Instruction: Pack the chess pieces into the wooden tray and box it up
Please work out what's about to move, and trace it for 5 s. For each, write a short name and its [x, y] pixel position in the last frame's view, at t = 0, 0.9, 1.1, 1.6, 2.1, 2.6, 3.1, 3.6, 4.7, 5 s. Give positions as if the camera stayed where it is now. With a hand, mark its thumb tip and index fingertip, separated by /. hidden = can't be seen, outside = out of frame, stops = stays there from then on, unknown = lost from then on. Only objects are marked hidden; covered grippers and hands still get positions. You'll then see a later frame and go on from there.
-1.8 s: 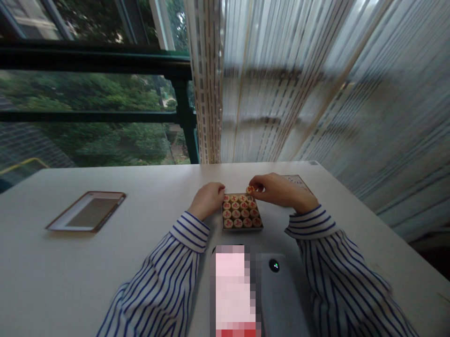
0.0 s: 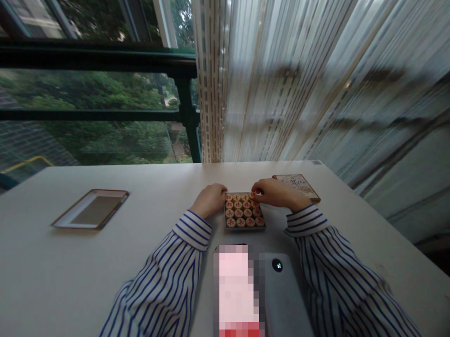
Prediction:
left hand: [225, 192]/[228, 193] [226, 193]/[229, 194] [226, 193]/[229, 194] [227, 193]/[229, 194] [226, 193]/[229, 195] [226, 193]/[229, 195] [226, 193]/[229, 194] [226, 191]/[228, 190] [223, 202]/[225, 195] [223, 202]/[226, 195]
right hand: [255, 196]/[254, 195] [254, 196]/[254, 197] [255, 195]/[253, 196] [255, 195]/[252, 196] [256, 195]/[252, 196] [256, 195]/[252, 195] [258, 195]/[253, 195] [258, 191]/[252, 190] [264, 206]/[257, 202] [264, 209]/[256, 202]

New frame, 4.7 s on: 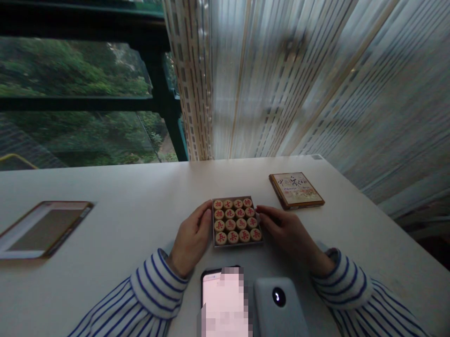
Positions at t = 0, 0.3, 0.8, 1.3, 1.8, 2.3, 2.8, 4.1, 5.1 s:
right hand: [261, 215]/[253, 208] [261, 218]/[251, 210] [261, 220]/[251, 211] [260, 221]/[252, 213] [260, 220]/[251, 212] [260, 219]/[251, 210] [254, 201]/[248, 197] [252, 203]/[245, 200] [252, 203]/[245, 201]

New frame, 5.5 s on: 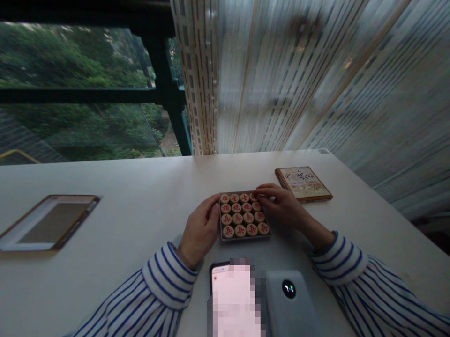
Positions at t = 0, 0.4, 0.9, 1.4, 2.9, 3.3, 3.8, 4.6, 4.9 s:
right hand: [259, 197]/[252, 194] [259, 197]/[252, 194] [261, 196]/[254, 190] [269, 206]/[262, 195] [262, 216]/[249, 206] [263, 215]/[253, 206] [266, 211]/[258, 203] [269, 213]/[261, 207] [271, 215]/[263, 209]

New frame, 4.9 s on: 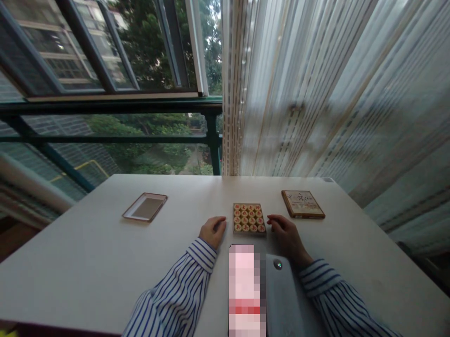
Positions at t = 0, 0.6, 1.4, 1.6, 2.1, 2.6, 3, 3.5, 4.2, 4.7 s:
left hand: [224, 222]/[225, 219] [221, 225]/[223, 220] [171, 226]/[174, 220] [159, 226]/[162, 220] [139, 223]/[142, 220] [126, 212]/[127, 210] [123, 214]/[124, 211] [124, 216]/[127, 212] stops
right hand: [272, 221]/[267, 217] [272, 219]/[271, 216] [220, 212]/[218, 209] [205, 212]/[204, 210] [187, 207]/[186, 207] [175, 201]/[175, 201] [174, 201]/[174, 200] [170, 199]/[170, 198] [166, 198]/[167, 201] [166, 199]/[164, 202]

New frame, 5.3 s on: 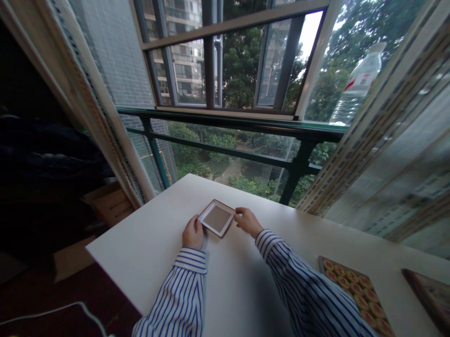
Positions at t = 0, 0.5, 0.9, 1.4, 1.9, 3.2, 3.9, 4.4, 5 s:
shallow cardboard box lid with white and brown interior: [217, 218] [218, 216] [218, 215] [219, 216] [223, 220] [252, 226] [273, 231] [289, 235] [305, 241]
left hand: [198, 221]/[199, 214] [196, 218]/[197, 214] [195, 218]/[197, 214] [194, 217]/[196, 215] [201, 217]/[204, 215] [230, 220]/[230, 216] [251, 224]/[250, 220] [266, 228]/[264, 223] [280, 232]/[278, 227]
right hand: [234, 216]/[232, 215] [236, 212]/[234, 207] [238, 210]/[237, 207] [240, 210]/[240, 206] [245, 213]/[244, 208] [276, 219]/[272, 213] [299, 226]/[294, 219] [317, 232]/[312, 225] [337, 238]/[330, 231]

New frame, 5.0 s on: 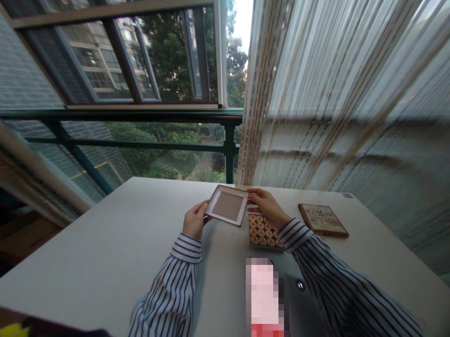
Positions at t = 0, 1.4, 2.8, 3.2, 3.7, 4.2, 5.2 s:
shallow cardboard box lid with white and brown interior: [227, 205] [244, 206] [255, 205] [259, 203] [257, 197] [258, 197] [252, 192]
left hand: [209, 204]/[210, 201] [228, 204]/[227, 202] [240, 197]/[239, 198] [246, 194]/[245, 194] [244, 191]/[242, 190] [244, 191]/[243, 189] [236, 183]/[240, 190]
right hand: [248, 196]/[245, 192] [265, 198]/[263, 194] [277, 198]/[274, 194] [281, 197]/[278, 193] [279, 194]/[275, 188] [275, 201]/[269, 193] [274, 203]/[267, 192]

